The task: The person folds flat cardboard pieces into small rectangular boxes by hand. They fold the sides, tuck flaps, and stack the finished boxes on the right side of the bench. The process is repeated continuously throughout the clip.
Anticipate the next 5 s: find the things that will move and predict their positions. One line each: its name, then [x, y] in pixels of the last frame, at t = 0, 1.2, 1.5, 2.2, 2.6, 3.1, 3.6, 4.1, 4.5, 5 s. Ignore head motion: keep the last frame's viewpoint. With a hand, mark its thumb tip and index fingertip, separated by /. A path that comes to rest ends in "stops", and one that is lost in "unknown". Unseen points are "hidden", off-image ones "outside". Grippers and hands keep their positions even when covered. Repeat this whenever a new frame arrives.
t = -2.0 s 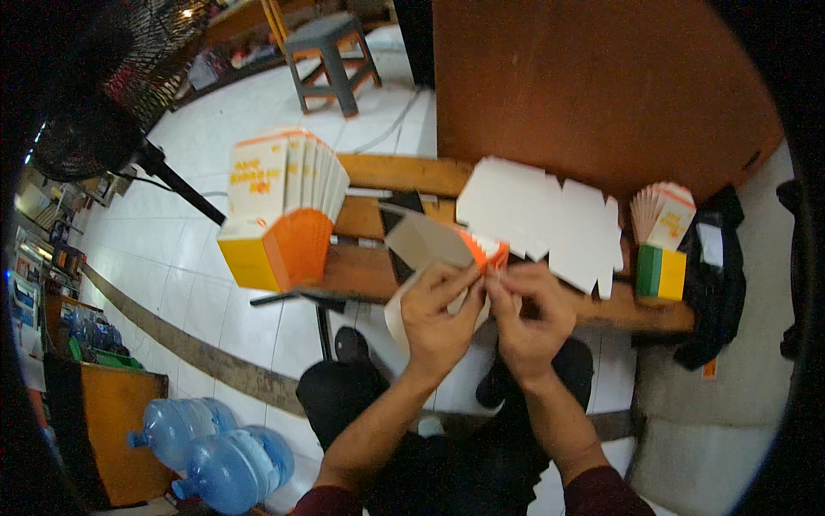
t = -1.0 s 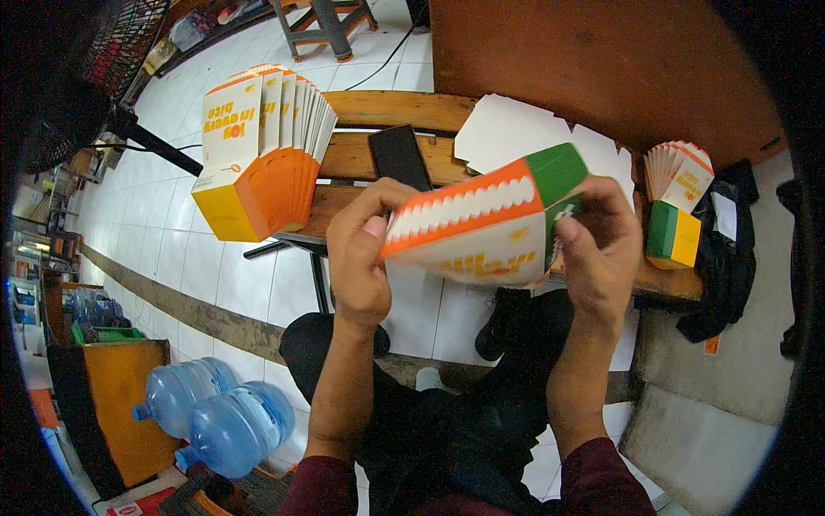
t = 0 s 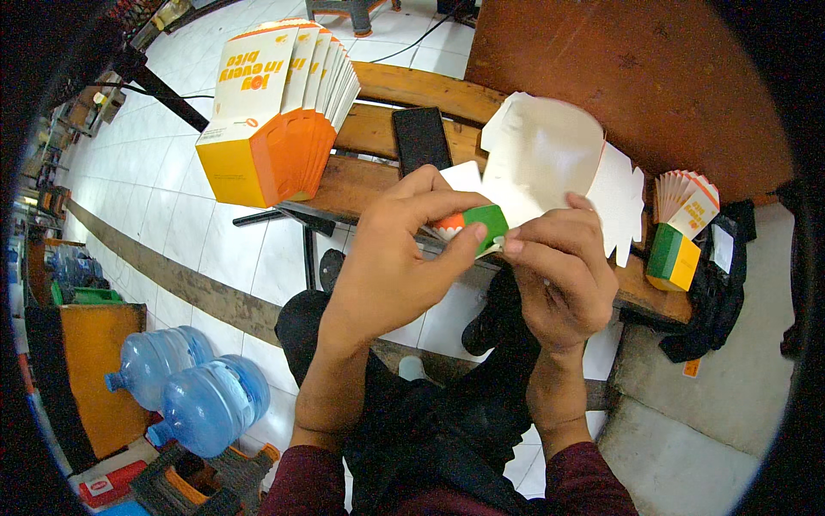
printed cardboard food box: [522, 181] [522, 185] [522, 180] [517, 195] [533, 211] [530, 211] [513, 271] [510, 304] [516, 305] [490, 278]
left hand: [477, 230]/[483, 203] [480, 260]/[502, 229] [485, 264]/[502, 238] [482, 274]/[512, 233] [494, 276]/[520, 230] [494, 279]/[526, 219] [485, 193]/[475, 165] [489, 192]/[492, 220] [479, 183]/[487, 190] [418, 161]/[439, 177]
right hand: [504, 251]/[513, 242] [505, 256]/[518, 254] [507, 261]/[522, 255] [506, 261]/[515, 242] [506, 276]/[508, 246] [497, 267]/[503, 255] [527, 249]/[513, 233] [546, 211]/[544, 244] [544, 211]/[520, 229] [520, 221]/[502, 230]

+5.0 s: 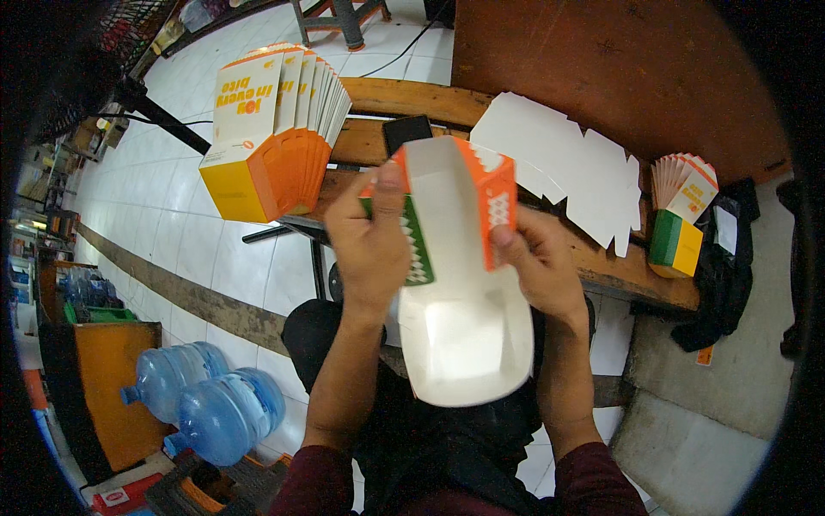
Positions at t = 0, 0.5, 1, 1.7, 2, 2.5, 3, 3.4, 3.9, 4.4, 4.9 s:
printed cardboard food box: [458, 271] [502, 210] [571, 249] [682, 221] [677, 220] [684, 221] stops
printed cardboard box blank: [561, 164] [561, 164] [561, 164] [561, 164] [561, 164] [561, 164] [545, 148] [485, 175] [503, 186] [476, 180] [467, 180]
left hand: [394, 169]/[421, 182] [453, 185]/[453, 205] [439, 180]/[457, 156] [498, 217]/[501, 186] [497, 215]/[498, 186] [480, 207]/[481, 181] [457, 205]/[457, 177] [473, 206]/[477, 188] [466, 192]/[460, 182] [477, 215]/[494, 182] [474, 228]/[500, 198]
right hand: [503, 218]/[490, 229] [551, 192]/[520, 193] [555, 266]/[507, 217] [664, 240]/[691, 219] [660, 238]/[689, 220] [586, 204]/[600, 166] [571, 154]/[569, 147] [535, 186]/[536, 170] [513, 213]/[519, 200] [506, 218]/[508, 213] [504, 220]/[504, 188]

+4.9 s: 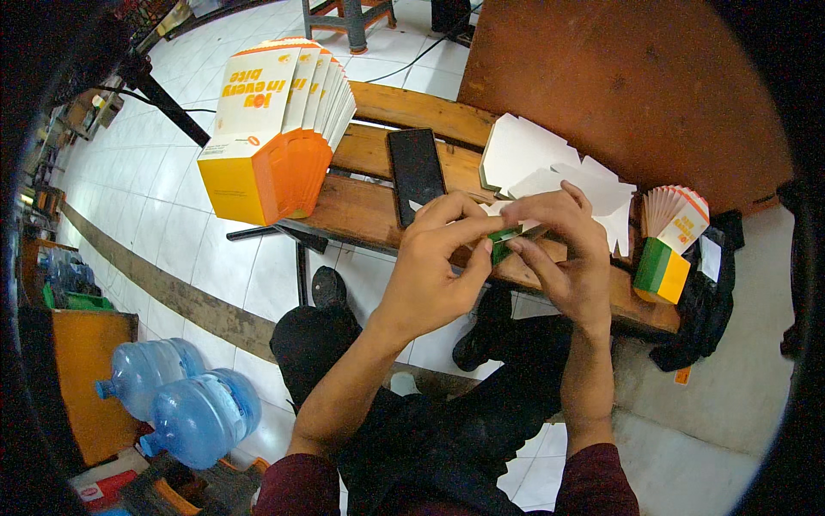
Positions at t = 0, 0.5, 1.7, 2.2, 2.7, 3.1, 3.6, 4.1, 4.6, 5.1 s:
printed cardboard box blank: [528, 219] [582, 226] [486, 249] [488, 263] [483, 259] [444, 205] [445, 212] [452, 231] [445, 207] [491, 213]
left hand: [481, 249]/[508, 222] [496, 255]/[505, 232] [480, 229]/[477, 213] [493, 236]/[498, 220] [495, 241]/[498, 226] [490, 236]/[492, 216] [498, 242]/[500, 225] [488, 247]/[485, 228] [498, 248]/[499, 217] [502, 266]/[522, 221]
right hand: [510, 243]/[514, 213] [628, 223]/[655, 190] [531, 236]/[534, 236] [514, 240]/[520, 242] [508, 241]/[511, 243] [499, 257]/[505, 231] [513, 248]/[520, 243] [508, 256]/[514, 253] [515, 266]/[512, 242] [584, 242]/[579, 216]

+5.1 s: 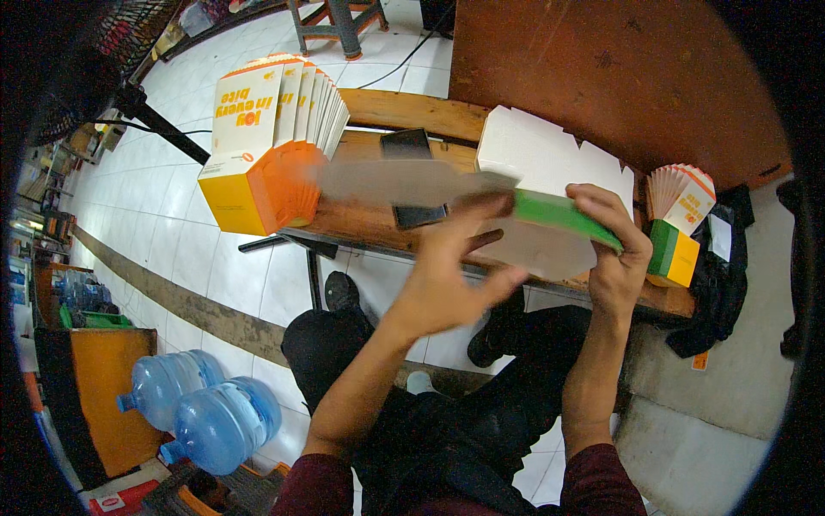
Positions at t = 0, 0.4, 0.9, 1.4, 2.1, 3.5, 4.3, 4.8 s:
printed cardboard box blank: [483, 206] [437, 181] [396, 181] [467, 215] [425, 209] [446, 181] [424, 235] [405, 260]
left hand: [495, 260]/[512, 212] [436, 200]/[416, 173] [465, 221]/[457, 201] [482, 226]/[482, 208] [491, 247]/[471, 221] [417, 200]/[400, 179] [368, 239]/[386, 185] [418, 236]/[412, 207]
right hand: [579, 229]/[572, 203] [534, 261]/[531, 242] [526, 233]/[532, 219] [526, 236]/[529, 235] [514, 234]/[516, 231] [528, 230]/[544, 209] [553, 260]/[556, 246] [518, 266]/[522, 255]

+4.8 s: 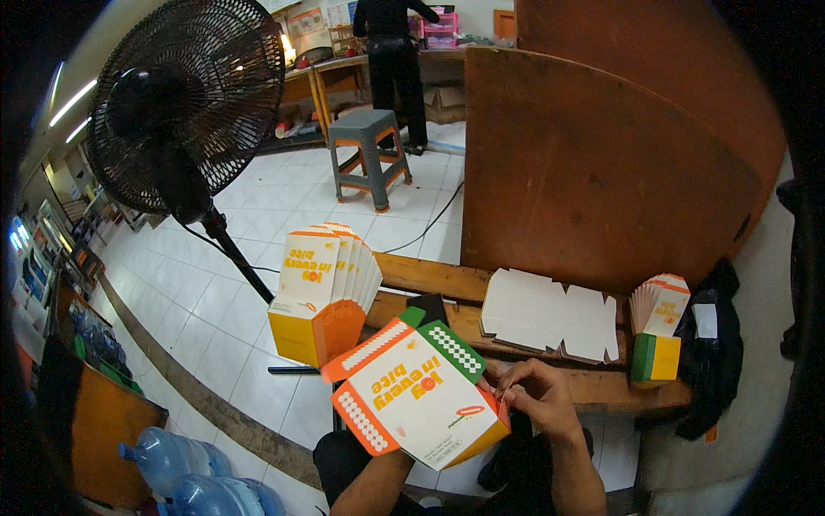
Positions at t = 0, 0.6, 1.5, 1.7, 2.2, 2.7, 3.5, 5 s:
printed cardboard box blank: [423, 393] [417, 389] [414, 388] [415, 385] [419, 388] [429, 391] [422, 404] [501, 352]
left hand: [433, 377]/[429, 356] [418, 377]/[415, 357] [418, 374]/[417, 363] [415, 376]/[414, 366] [421, 374]/[420, 369] [445, 372]/[444, 373] [448, 385]/[447, 392] [465, 367]/[455, 363]
right hand: [504, 394]/[508, 386] [491, 414]/[497, 402] [496, 408]/[497, 398] [496, 405]/[497, 395] [493, 400]/[496, 392] [500, 388]/[500, 382] [494, 381]/[481, 375] [545, 354]/[544, 347]

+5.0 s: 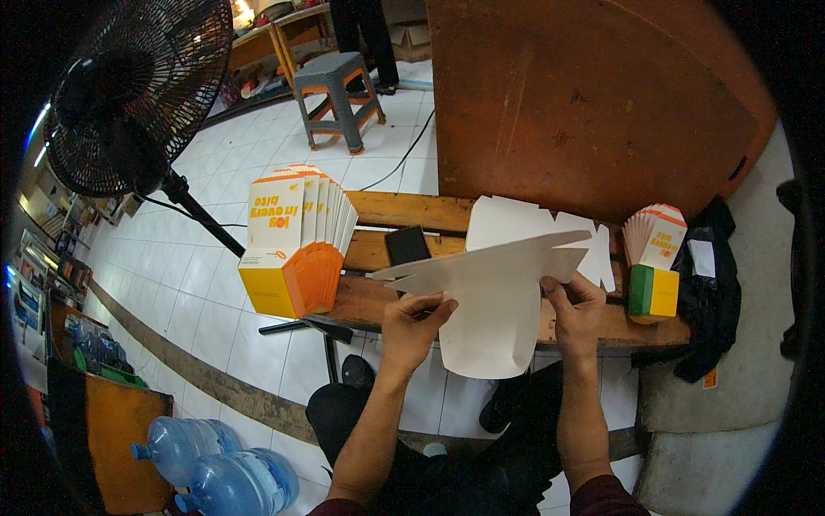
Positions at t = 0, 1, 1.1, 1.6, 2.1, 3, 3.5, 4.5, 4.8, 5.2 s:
printed cardboard box blank: [490, 284] [511, 293] [511, 292] [511, 311] [489, 252] [455, 344] [448, 325] [442, 332] [435, 329] [434, 295]
left hand: [452, 303]/[442, 299] [464, 311]/[461, 297] [463, 311]/[462, 299] [471, 314]/[473, 296] [464, 309]/[455, 290] [445, 305]/[446, 290] [472, 314]/[470, 296] [465, 329]/[466, 317] [469, 331]/[469, 316] [472, 326]/[469, 305]
right hand: [538, 285]/[537, 276] [576, 265]/[585, 256] [575, 266]/[582, 256] [588, 259]/[590, 258] [488, 329]/[483, 310] [493, 318]/[496, 320] [484, 310]/[486, 308] [486, 330]/[489, 328] [482, 336]/[486, 328] [475, 341]/[472, 322]

